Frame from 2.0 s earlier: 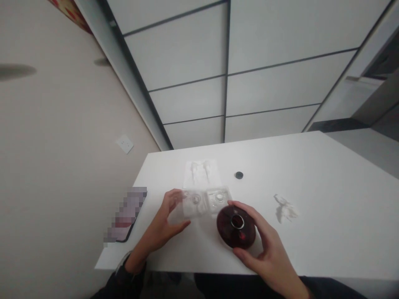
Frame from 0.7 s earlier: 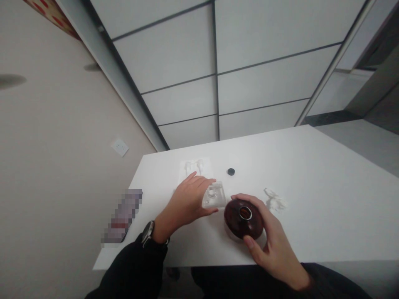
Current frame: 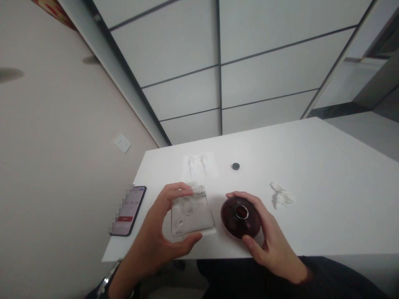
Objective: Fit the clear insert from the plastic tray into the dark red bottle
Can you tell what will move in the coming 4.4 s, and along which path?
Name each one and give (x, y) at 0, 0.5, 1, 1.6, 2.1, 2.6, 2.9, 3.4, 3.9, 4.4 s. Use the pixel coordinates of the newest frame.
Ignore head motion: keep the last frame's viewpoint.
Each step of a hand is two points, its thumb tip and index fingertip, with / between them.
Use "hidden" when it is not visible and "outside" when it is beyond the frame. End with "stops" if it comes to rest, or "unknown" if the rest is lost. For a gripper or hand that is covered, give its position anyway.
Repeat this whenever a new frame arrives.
dark red bottle: (240, 218) (230, 221) stops
left hand: (199, 228)/(191, 196) (200, 239)/(194, 209) (202, 245)/(202, 212) (200, 239)/(205, 209) (198, 240)/(196, 190) (198, 236)/(204, 190) (201, 235)/(205, 191) (201, 235)/(207, 192) (203, 233)/(208, 192) (206, 235)/(209, 193)
right hand: (240, 233)/(234, 196) (224, 239)/(223, 197) (222, 242)/(225, 194) stops

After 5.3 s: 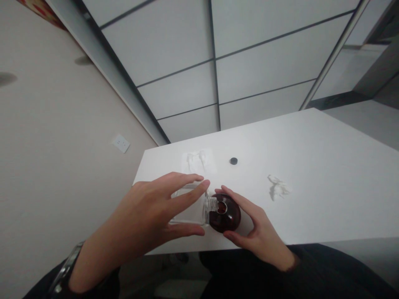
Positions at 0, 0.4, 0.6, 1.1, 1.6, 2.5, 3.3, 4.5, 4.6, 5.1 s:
clear square bottle: (188, 207) (189, 207) (190, 207) (191, 208) (194, 208) (198, 206) stops
crumpled white tissue: (279, 188) (279, 188) (279, 188) (279, 188) (279, 188) (279, 188) (279, 188) (254, 214) (255, 215) (241, 226)
left hand: (205, 225)/(207, 187) (204, 223)/(208, 186) (202, 222)/(208, 186) (200, 223)/(210, 188) (202, 223)/(212, 188) (200, 219)/(215, 188) (207, 213)/(217, 192) (202, 219)/(215, 186) stops
right hand: (220, 233)/(222, 188) (220, 233)/(222, 187) (220, 232)/(222, 187) (220, 231)/(221, 187) (221, 232)/(223, 187) (220, 232)/(221, 187) (220, 231)/(220, 188) (249, 211)/(245, 197) (252, 214)/(246, 203) (240, 222)/(242, 223)

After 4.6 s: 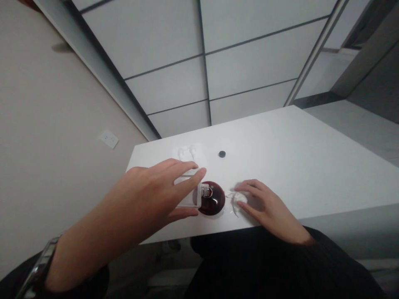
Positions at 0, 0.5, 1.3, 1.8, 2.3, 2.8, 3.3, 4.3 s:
clear square bottle: (189, 194) (189, 194) (187, 194) (187, 193) (188, 193) (192, 193) (194, 192) (201, 192)
crumpled white tissue: (238, 200) (226, 212) (224, 213) (224, 213) (224, 213) hidden hidden hidden
left hand: (190, 205)/(201, 175) (190, 204)/(201, 175) (184, 205)/(198, 175) (184, 205)/(199, 175) (186, 205)/(201, 177) (189, 205)/(202, 177) (189, 205)/(201, 176) (183, 190)/(202, 177)
right hand: (237, 201)/(231, 192) (226, 209)/(228, 210) (209, 217)/(216, 178) (201, 214)/(207, 180) stops

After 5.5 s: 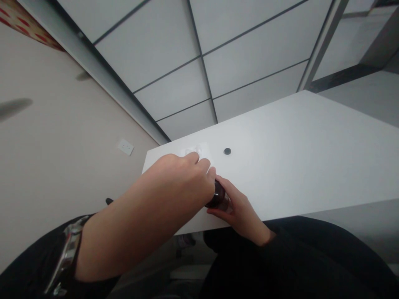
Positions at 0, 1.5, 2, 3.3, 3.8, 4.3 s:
dark red bottle: (218, 195) (224, 202) (225, 203) hidden (212, 195) (212, 195)
clear square bottle: hidden hidden hidden hidden (196, 189) (178, 181)
left hand: (188, 183)/(199, 181) (195, 183)/(203, 191) (198, 182)/(207, 189) unknown

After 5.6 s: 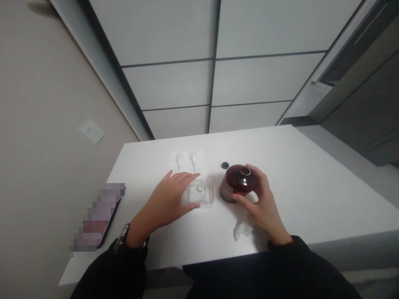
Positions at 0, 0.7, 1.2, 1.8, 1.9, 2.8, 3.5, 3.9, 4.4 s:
dark red bottle: (238, 183) (234, 178) (234, 178) (234, 183) (235, 185) (228, 184) stops
crumpled white tissue: (244, 227) (236, 218) (276, 191) (279, 196) stops
small black bottle cap: (225, 165) (225, 165) (225, 165) (225, 165) (225, 165) (233, 162) (237, 179) stops
left hand: (196, 204)/(199, 176) (196, 204)/(198, 179) (196, 203)/(197, 179) (200, 211)/(198, 180) (200, 210)/(198, 180) (203, 218)/(198, 181) (203, 211)/(199, 179) stops
right hand: (232, 190)/(244, 166) (231, 235)/(227, 213) (290, 213)/(269, 197) (228, 189)/(236, 168) (228, 193)/(236, 170) (230, 161)/(229, 161) (234, 179)/(231, 179) (230, 181)/(232, 170) (232, 176)/(229, 175)

